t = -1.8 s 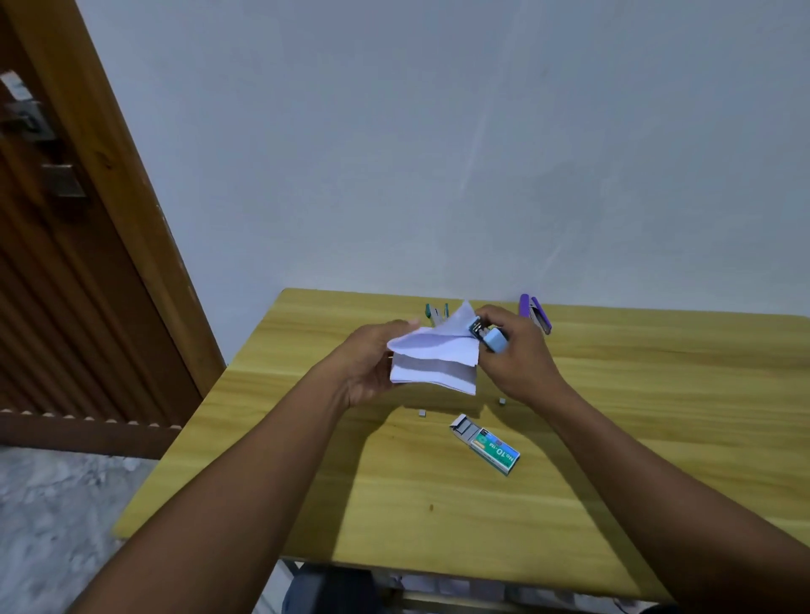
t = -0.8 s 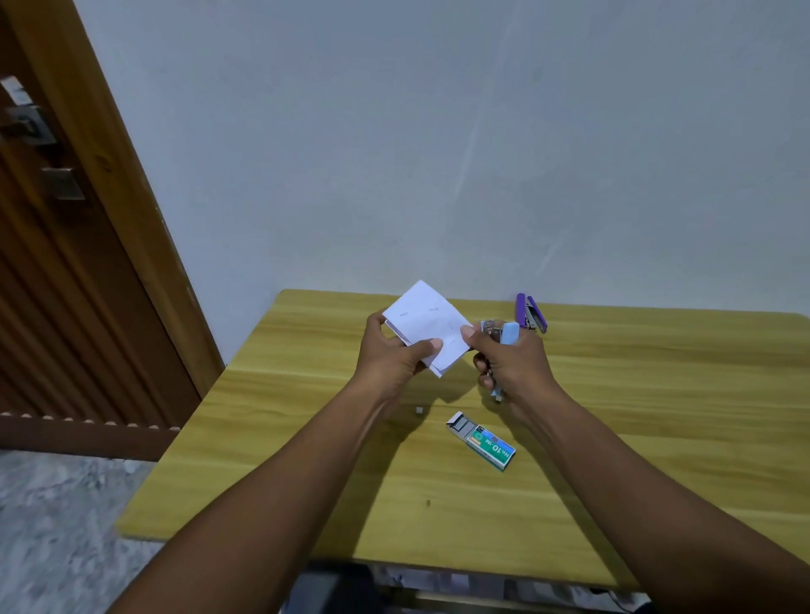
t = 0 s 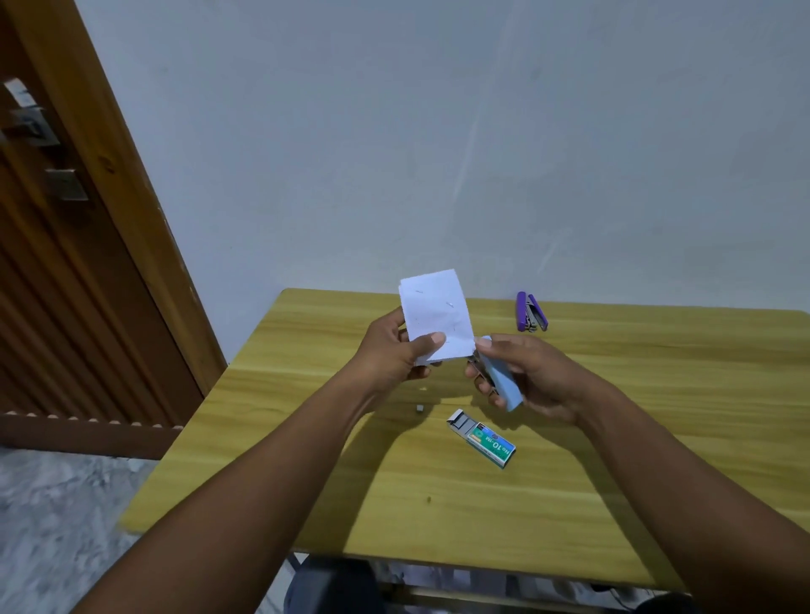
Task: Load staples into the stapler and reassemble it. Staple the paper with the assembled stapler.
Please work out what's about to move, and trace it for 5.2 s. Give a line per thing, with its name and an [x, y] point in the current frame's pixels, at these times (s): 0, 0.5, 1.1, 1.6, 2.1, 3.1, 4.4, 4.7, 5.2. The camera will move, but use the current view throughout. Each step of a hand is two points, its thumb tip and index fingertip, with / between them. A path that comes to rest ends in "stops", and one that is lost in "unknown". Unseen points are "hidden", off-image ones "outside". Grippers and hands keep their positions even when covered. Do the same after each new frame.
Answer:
folded white paper: [437, 315] [457, 318] [371, 337] stops
light blue stapler: [499, 380] [504, 386] [485, 336] [474, 320] stops
purple stapler: [530, 311] [530, 311] [530, 311] [526, 314] [481, 343] [449, 317] [411, 338] stops
left hand: [443, 337]/[439, 316] [453, 335]/[457, 318] [365, 343]/[357, 344] [367, 343]/[370, 336] [486, 348]/[482, 326] [439, 309]/[434, 303] [403, 326]/[398, 318] stops
right hand: [472, 345]/[463, 357] [462, 358]/[456, 353] [474, 332]/[497, 327] [520, 326]/[532, 326] [495, 311]/[477, 333] [519, 337]/[518, 332] [463, 425]/[461, 427] [458, 422]/[462, 421] [464, 401]/[460, 398]

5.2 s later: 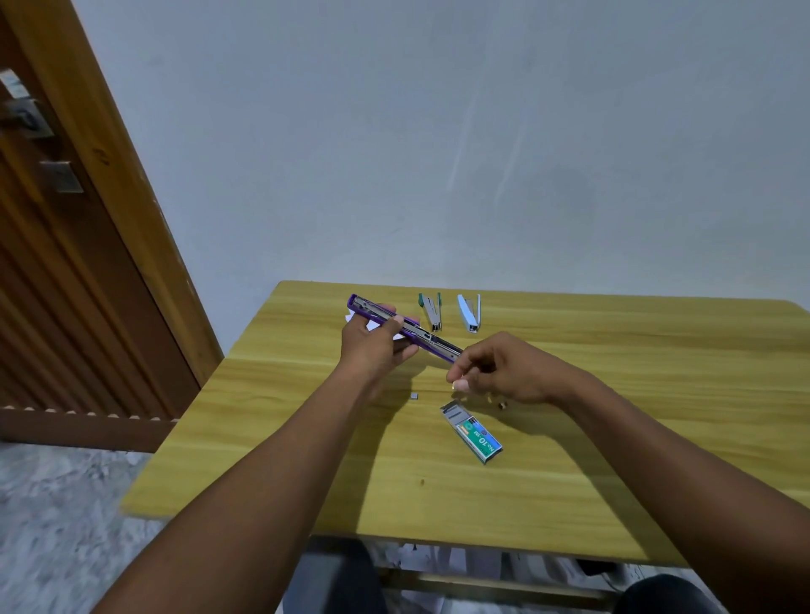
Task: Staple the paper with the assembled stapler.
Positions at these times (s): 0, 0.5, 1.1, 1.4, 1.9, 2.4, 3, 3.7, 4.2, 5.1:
purple stapler: [406, 328] [410, 331] [408, 331] [358, 318] [327, 329] [369, 327] [388, 323] [394, 317] [425, 318] [511, 319]
thin strip of staples: [454, 386] [460, 338] [463, 346] [376, 379] [404, 355] [433, 330] [429, 330] hidden hidden hidden
left hand: [398, 318]/[395, 313] [400, 319]/[397, 316] [398, 320]/[395, 318] [346, 308]/[345, 308] [314, 321]/[311, 320] [358, 316]/[357, 315] [377, 310]/[379, 312] [378, 306]/[382, 306] [421, 316]/[418, 297] [398, 358]/[385, 333]
right hand: [457, 388]/[453, 385] [465, 337]/[460, 336] [471, 346]/[465, 346] [423, 375]/[413, 378] [383, 377]/[378, 387] [451, 324]/[436, 319] [433, 335]/[436, 327] [429, 331]/[434, 315] [456, 289]/[446, 316] [510, 304]/[532, 312]

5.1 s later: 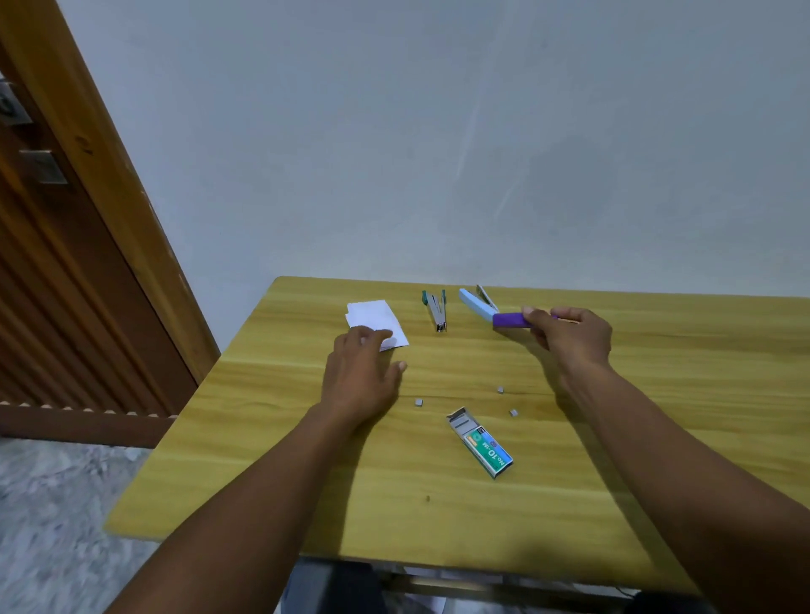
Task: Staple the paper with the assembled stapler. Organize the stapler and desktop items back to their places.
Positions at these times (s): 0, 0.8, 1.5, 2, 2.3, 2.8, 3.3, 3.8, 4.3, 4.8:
folded white paper: [377, 324] [401, 352] [413, 346] [429, 333] [437, 301] [438, 299] [438, 279] [446, 301] [370, 327] [378, 330]
purple stapler: [521, 320] [506, 340] [465, 341] [502, 341] [505, 343] [500, 332] [488, 347] [492, 348] [551, 320] [566, 315]
left hand: [401, 360]/[388, 334] [390, 355]/[375, 342] [402, 337]/[394, 337] [424, 340]/[417, 343] [430, 320]/[403, 294] [449, 312]/[419, 291] [444, 303]/[405, 262] [426, 306]/[407, 292] [354, 327]/[345, 322] [366, 339]/[369, 340]
right hand: [521, 304]/[544, 313] [463, 311]/[474, 333] [438, 341]/[431, 313] [461, 331]/[463, 329] [464, 312]/[469, 312] [466, 302]/[484, 292] [467, 318]/[454, 332] [459, 326]/[463, 338] [529, 327]/[565, 316] [476, 313]/[473, 309]

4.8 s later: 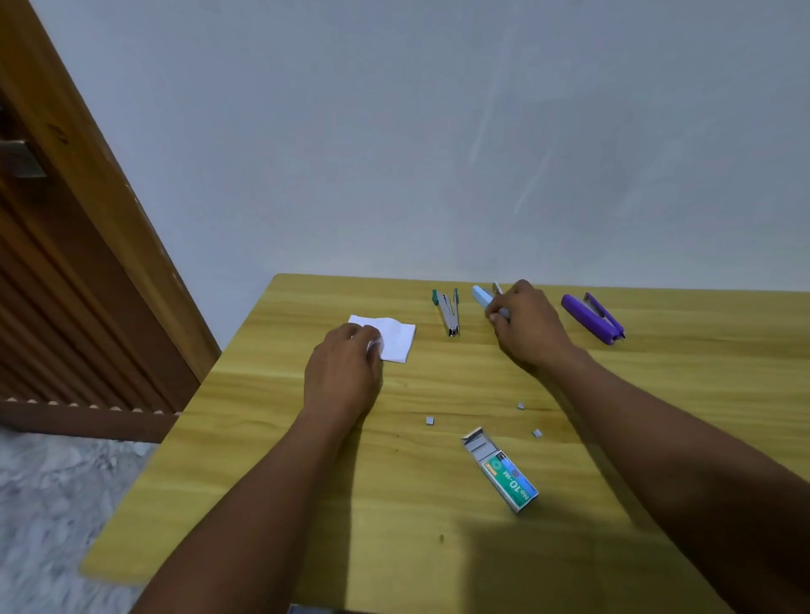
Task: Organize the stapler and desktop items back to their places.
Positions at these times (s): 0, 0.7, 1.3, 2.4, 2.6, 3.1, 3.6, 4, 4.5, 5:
folded white paper: [383, 338] [369, 318] [366, 299] stops
light blue stapler: [490, 300] [515, 309] [505, 304] stops
purple stapler: [594, 318] [578, 301] [608, 309] stops
green and blue staple box: [505, 475] [505, 475] [505, 475] [505, 475] [505, 475] [518, 468] [522, 468] [523, 466] [510, 474] [493, 481]
small piece of staples: [537, 433] [537, 433] [537, 433] [537, 433] [537, 433] [537, 433] [537, 433] [537, 433] [537, 433] [467, 427]
left hand: [371, 346]/[375, 346] [377, 341]/[365, 312] [381, 340]/[372, 308] [381, 339]/[367, 299] [380, 353]/[374, 324] [475, 463]/[480, 444] [504, 476]/[502, 455] [507, 480]/[503, 455] [494, 485]/[492, 469] [475, 494]/[467, 483]
right hand: [492, 314]/[488, 309] [570, 304]/[575, 289] [503, 311]/[501, 296] [572, 317]/[581, 307] [515, 422]/[532, 409] [532, 488]/[522, 457] [529, 485]/[521, 455] [526, 485]/[520, 455] [544, 434]/[536, 395] [471, 406]/[449, 403]

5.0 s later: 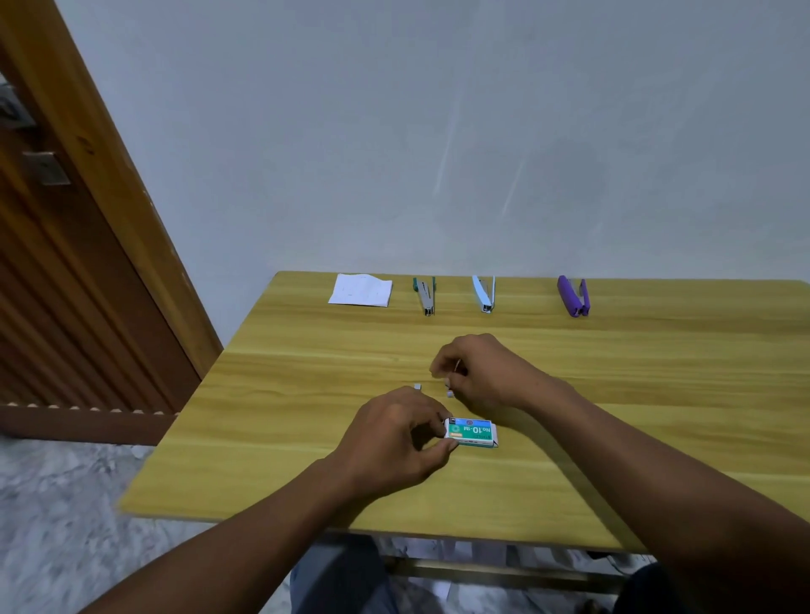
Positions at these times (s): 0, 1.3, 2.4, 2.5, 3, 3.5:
small piece of staples: [449, 392] hidden [474, 376] stops
left hand: [455, 440]/[449, 434] [469, 436]/[462, 427] [403, 333]/[395, 312] [390, 318]/[373, 295] [380, 315]/[364, 294] [381, 314]/[364, 293]
right hand: [453, 373]/[434, 372] [468, 364]/[460, 359] [535, 313]/[537, 302] [556, 303]/[560, 291] [532, 285]/[531, 271] [427, 301]/[430, 296]

